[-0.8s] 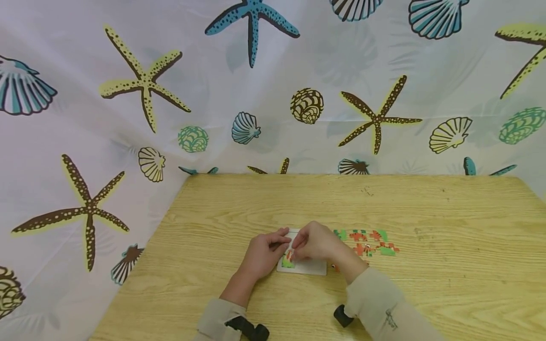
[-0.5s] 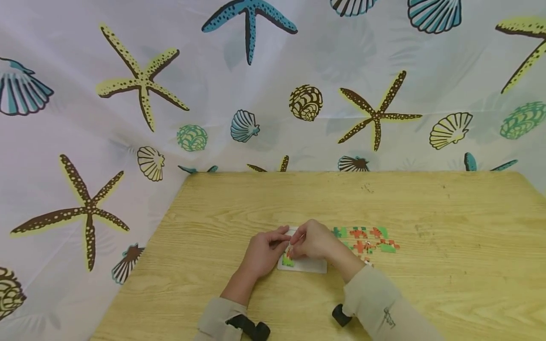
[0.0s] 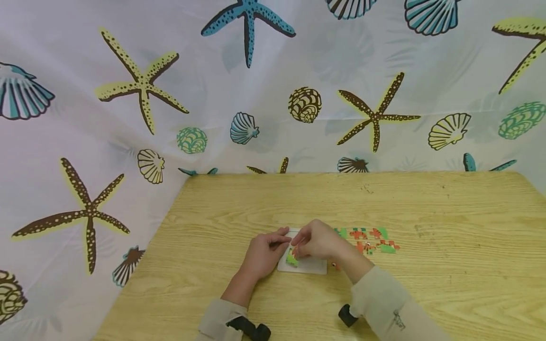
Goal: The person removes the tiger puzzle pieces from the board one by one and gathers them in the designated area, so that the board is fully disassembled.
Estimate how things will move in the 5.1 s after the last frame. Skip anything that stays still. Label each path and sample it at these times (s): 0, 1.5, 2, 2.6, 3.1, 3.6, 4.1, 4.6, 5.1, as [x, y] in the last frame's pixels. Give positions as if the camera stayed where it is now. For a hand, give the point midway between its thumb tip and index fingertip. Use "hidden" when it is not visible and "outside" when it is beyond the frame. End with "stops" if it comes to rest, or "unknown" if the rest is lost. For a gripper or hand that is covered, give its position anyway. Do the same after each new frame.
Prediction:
green and orange puzzle piece: [293, 257] [323, 254] [340, 251] [353, 256] [371, 258] [378, 263] [384, 263] stops
right hand: [278, 242] [310, 242] [322, 239] [333, 244] [350, 249] [357, 252] [364, 252] [365, 251] [369, 251]

